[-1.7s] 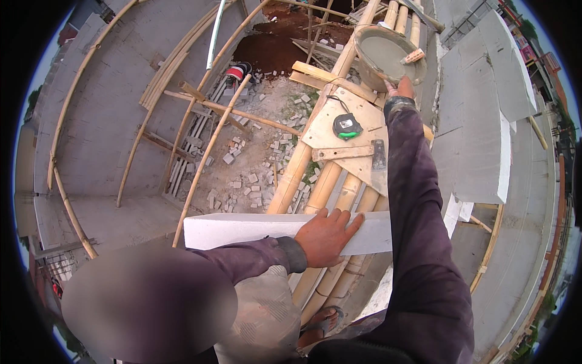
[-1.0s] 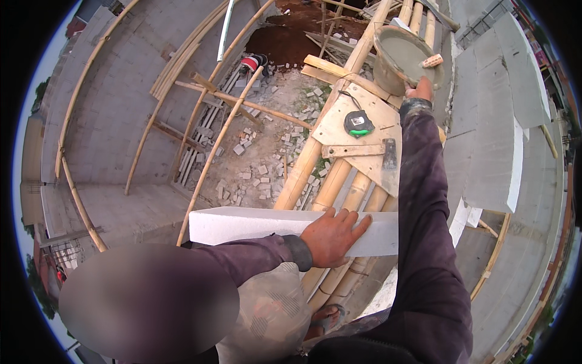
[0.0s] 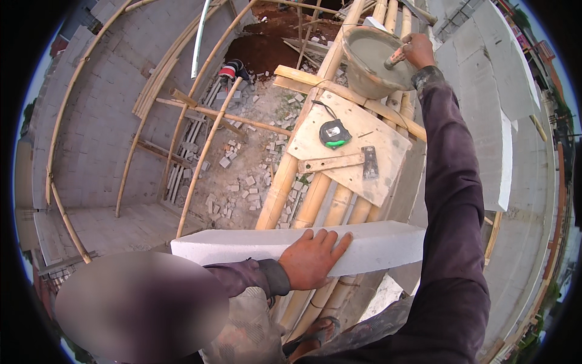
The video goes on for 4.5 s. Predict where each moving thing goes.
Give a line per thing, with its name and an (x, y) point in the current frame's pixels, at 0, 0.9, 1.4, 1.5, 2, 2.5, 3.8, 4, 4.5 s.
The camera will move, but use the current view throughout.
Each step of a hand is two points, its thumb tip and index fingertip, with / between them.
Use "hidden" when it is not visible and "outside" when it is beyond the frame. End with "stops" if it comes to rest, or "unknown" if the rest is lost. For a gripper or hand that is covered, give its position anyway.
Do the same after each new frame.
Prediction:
round-bladed trowel with wooden handle: (391, 62) (408, 71) (403, 51) (400, 59) (410, 53) (457, 81) (380, 301) (371, 309) (351, 328)
left hand: (327, 275)/(346, 234) (331, 273)/(348, 234) (329, 270)/(348, 234) (329, 270)/(348, 233) (330, 273)/(346, 232) (326, 270)/(343, 230) (300, 238)/(324, 199) (302, 232)/(325, 193) (308, 237)/(331, 202)
right hand: (404, 46)/(405, 40) (414, 60)/(417, 69) (418, 58)/(417, 56) (413, 65)/(414, 64) (421, 66)/(424, 70) (450, 97)/(452, 103) (367, 318)/(372, 318) (351, 327)/(358, 328) (335, 339)/(342, 340)

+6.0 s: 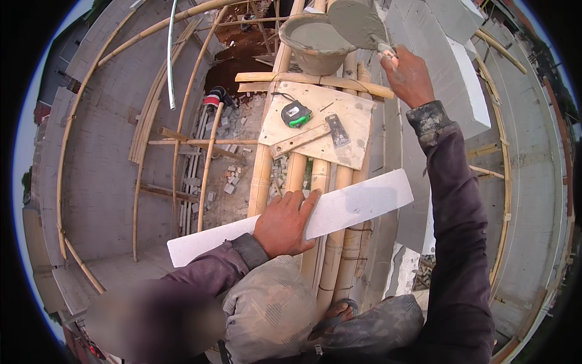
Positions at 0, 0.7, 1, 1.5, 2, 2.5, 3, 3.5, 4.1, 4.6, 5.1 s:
round-bladed trowel with wooden handle: (367, 33) (341, 15) (414, 97) (425, 322) (404, 296) (409, 272) (463, 200) (329, 27) (363, 29) (450, 292) (409, 285)
left hand: (311, 238)/(314, 191) (316, 238)/(319, 192) (310, 233)/(314, 188) (284, 203)/(289, 157) (282, 204)/(290, 160) (288, 214)/(297, 169) (298, 231)/(303, 185) (316, 239)/(318, 193) (308, 237)/(313, 192) (288, 213)/(296, 167) (283, 201)/(290, 155)
right hand: (384, 61)/(395, 62) (361, 21)/(360, 26) (444, 117)/(432, 123) (409, 346)/(415, 345) (387, 314)/(395, 314) (396, 292)/(403, 293) (432, 243)/(447, 234) (335, 30)/(339, 28) (381, 30)/(377, 38) (453, 313)/(443, 319) (394, 304)/(400, 304)

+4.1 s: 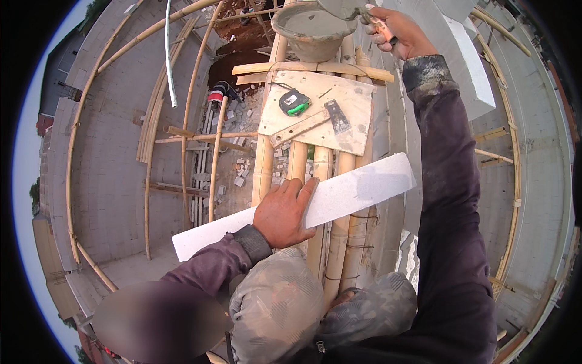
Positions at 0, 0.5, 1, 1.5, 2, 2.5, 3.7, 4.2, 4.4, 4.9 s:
round-bladed trowel with wooden handle: (353, 11) (457, 282) (418, 273) (384, 330) (377, 330) (380, 328) (322, 9) (329, 16) (336, 7) (356, 7)
left hand: (310, 226)/(312, 180) (289, 202)/(294, 155) (284, 190)/(288, 143) (275, 176)/(279, 134) (271, 166)/(273, 125) (278, 179)/(282, 135) (317, 230)/(318, 181) (321, 231)/(322, 182) stops
right hand: (372, 10)/(369, 19) (460, 304)/(451, 310) (403, 293)/(409, 293) (370, 339)/(378, 339) (361, 338)/(369, 338) (364, 339)/(374, 339) (332, 16)/(336, 13) (339, 11)/(344, 16) (345, 7)/(348, 12) (381, 7)/(376, 14)

